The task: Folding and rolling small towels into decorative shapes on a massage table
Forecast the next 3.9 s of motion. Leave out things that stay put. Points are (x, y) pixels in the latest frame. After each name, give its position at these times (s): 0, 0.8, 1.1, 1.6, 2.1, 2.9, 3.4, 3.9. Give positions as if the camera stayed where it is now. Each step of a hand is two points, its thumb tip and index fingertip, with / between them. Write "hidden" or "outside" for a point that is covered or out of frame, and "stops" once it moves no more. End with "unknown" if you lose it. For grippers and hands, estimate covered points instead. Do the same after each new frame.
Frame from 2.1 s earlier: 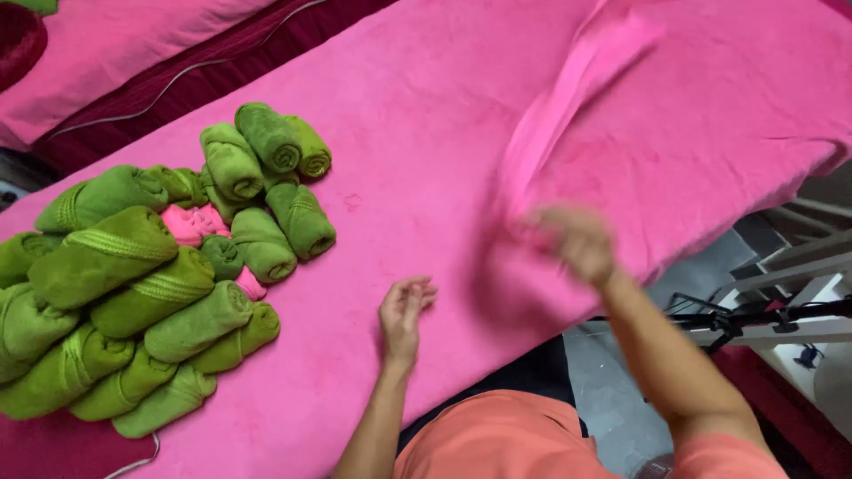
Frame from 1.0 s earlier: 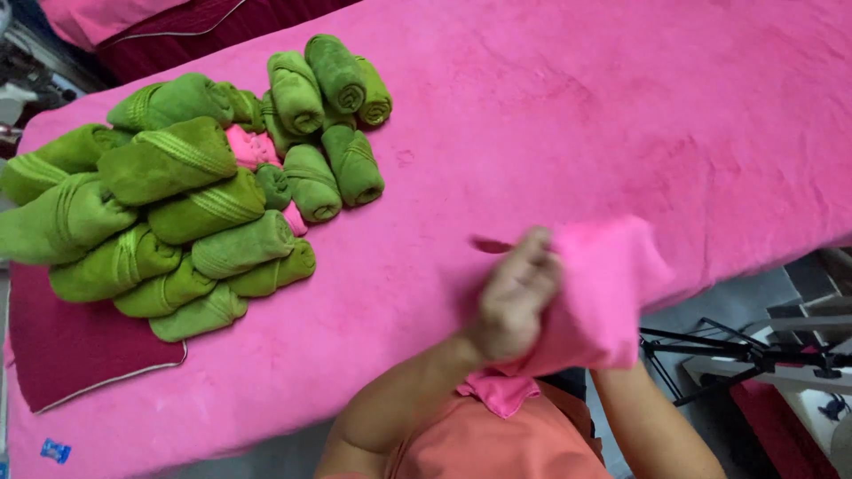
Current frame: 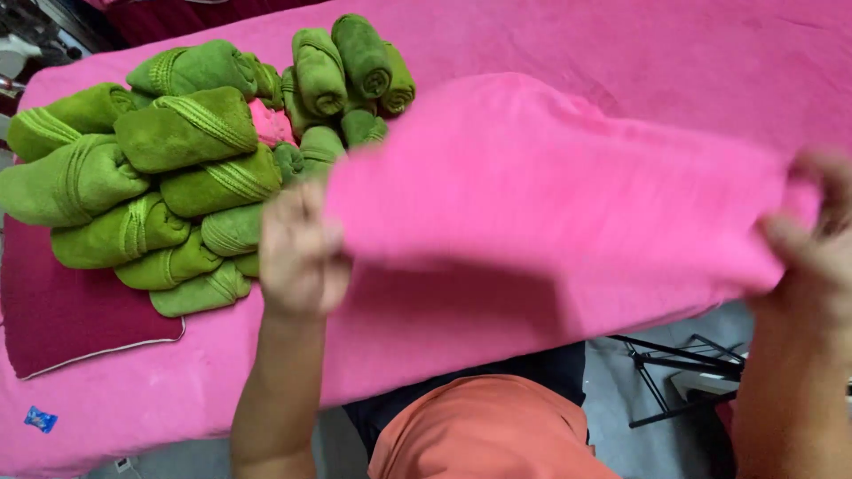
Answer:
small pink towel: (546, 193) (476, 292) (477, 298) (476, 296) (476, 296) (479, 293) (515, 256) (556, 249)
left hand: (344, 233)/(318, 243) (426, 234)/(426, 212) (416, 250)/(410, 242) (412, 216)/(400, 215) (402, 207)/(397, 207) (410, 203)/(405, 199) (345, 203)/(332, 199) (325, 217)/(306, 206)
right hand: (767, 226)/(799, 172) (523, 211)/(528, 198) (565, 221)/(560, 215) (558, 206)/(558, 201) (565, 206)/(563, 200) (569, 195)/(573, 187) (739, 197)/(756, 183) (833, 226)/(836, 207)

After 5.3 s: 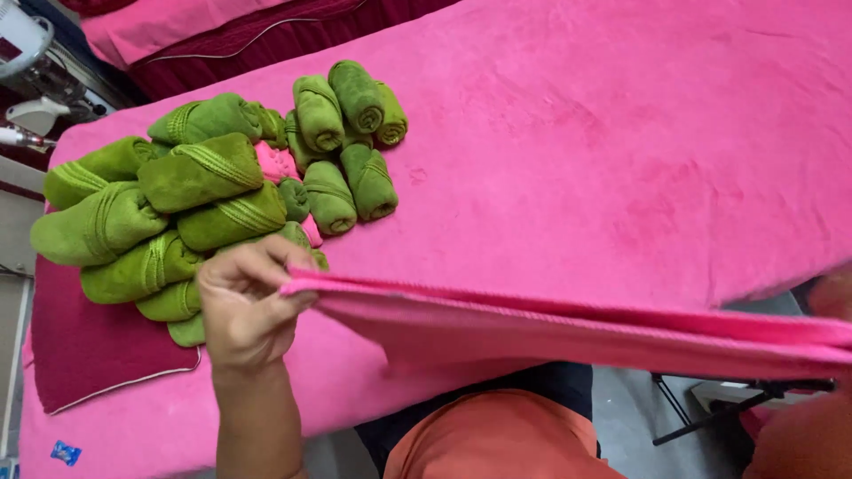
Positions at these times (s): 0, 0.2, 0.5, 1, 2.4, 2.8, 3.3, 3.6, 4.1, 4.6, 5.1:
small pink towel: (559, 333) (547, 301) (552, 159) (517, 220) (518, 247) (514, 242) stops
left hand: (320, 296)/(293, 282) (357, 230)/(334, 198) (370, 84)/(376, 82) (413, 322)/(428, 325) (454, 207)/(440, 192) (447, 185)/(436, 162) (414, 162)/(416, 160) (472, 201)/(459, 181) (454, 174)/(431, 156) (460, 223)/(442, 201) (476, 281)/(458, 244)

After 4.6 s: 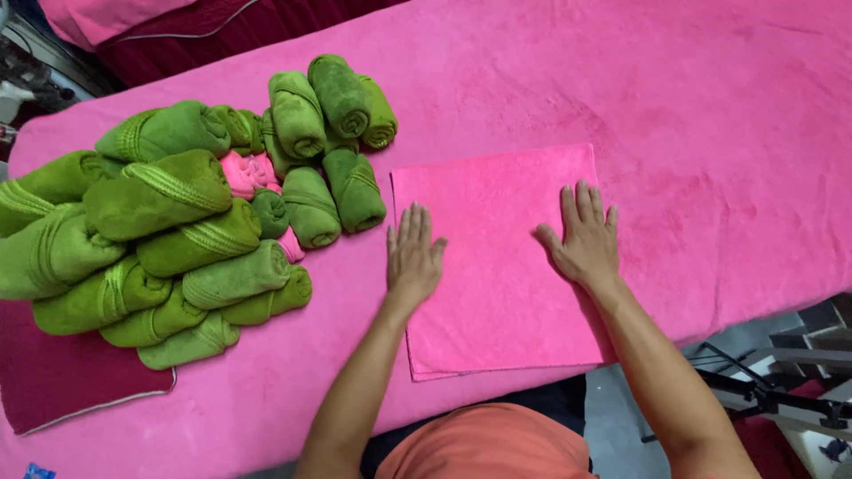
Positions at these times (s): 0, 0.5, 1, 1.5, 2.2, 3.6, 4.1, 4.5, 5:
left hand: (448, 237)/(430, 210) (464, 300)/(446, 259) (422, 338)/(401, 328) (424, 351)/(408, 367) (432, 330)/(412, 325) (473, 293)/(447, 251) (454, 334)/(440, 288) (387, 321)/(403, 301) (422, 240)/(427, 217)
right hand: (532, 227)/(561, 190) (531, 275)/(557, 236) (632, 305)/(638, 306) (617, 341)/(629, 345) (619, 334)/(635, 331) (536, 289)/(557, 255) (515, 310)/(539, 268) (481, 339)/(486, 323) (418, 380)/(408, 371)

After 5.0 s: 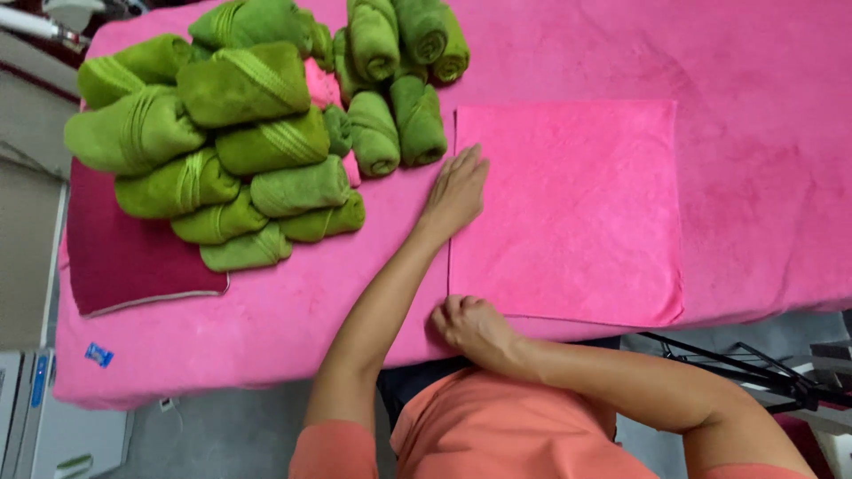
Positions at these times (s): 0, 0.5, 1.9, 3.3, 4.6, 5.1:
small pink towel: (568, 210) (562, 212) (609, 180) (605, 171) (673, 248) (633, 142)
left hand: (476, 185)/(484, 162) (469, 126)/(465, 124) (453, 99)/(455, 106) (561, 168)/(558, 133) (484, 173)/(496, 165) (424, 160)/(457, 145)
right hand: (455, 321)/(446, 311) (453, 306)/(447, 307) (662, 111)/(682, 97) (612, 299)/(642, 263) outside outside

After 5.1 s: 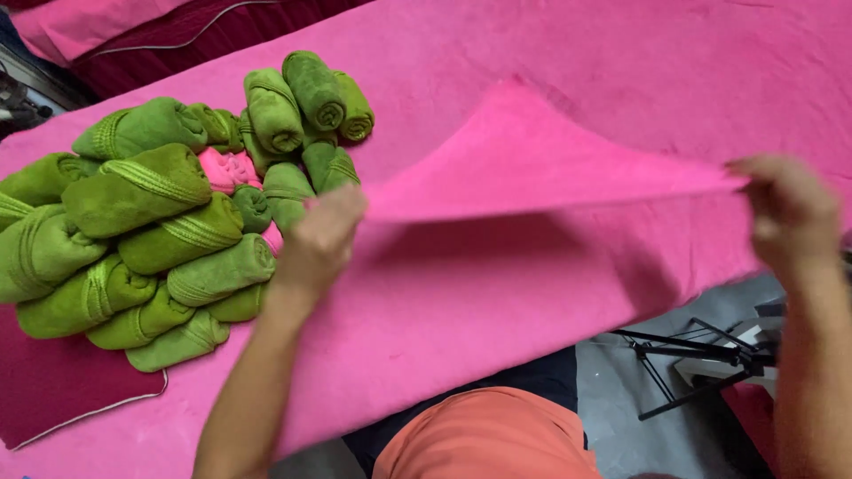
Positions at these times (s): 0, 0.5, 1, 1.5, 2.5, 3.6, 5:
small pink towel: (532, 166) (500, 264) (492, 262) (492, 262) (502, 263) (504, 276) (496, 274)
left hand: (340, 219)/(367, 200) (388, 337)/(390, 308) (455, 291)/(433, 250) (396, 314)/(387, 280) (464, 237)/(473, 232) (492, 280)/(459, 272) (483, 279)/(472, 238)
right hand: (743, 183)/(731, 176) (650, 280)/(639, 265) (484, 208)/(488, 179) (610, 281)/(621, 244) (493, 199)/(485, 186) (559, 242)/(545, 237) (494, 276)/(502, 234)

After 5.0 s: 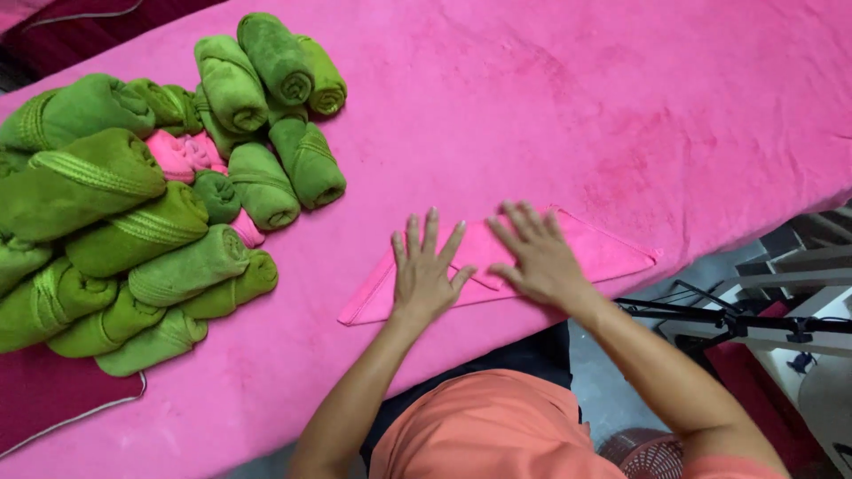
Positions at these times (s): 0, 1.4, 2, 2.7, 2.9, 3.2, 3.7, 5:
small pink towel: (486, 255) (486, 255) (495, 258) (496, 266) (516, 288) (462, 231) (458, 231) (461, 241)
left hand: (473, 264)/(460, 221) (475, 278)/(437, 231) (487, 301)/(459, 245) (466, 304)/(485, 263) (480, 326)/(496, 305) (461, 220)/(452, 209) (452, 209)/(443, 203) (459, 344)/(468, 343)
right hand: (485, 261)/(491, 215) (487, 263)/(500, 218) (611, 261)/(633, 243) (630, 257)/(619, 258) (645, 194)/(616, 221) (430, 78)/(439, 87) (403, 126)/(395, 109) (419, 221)/(404, 175)

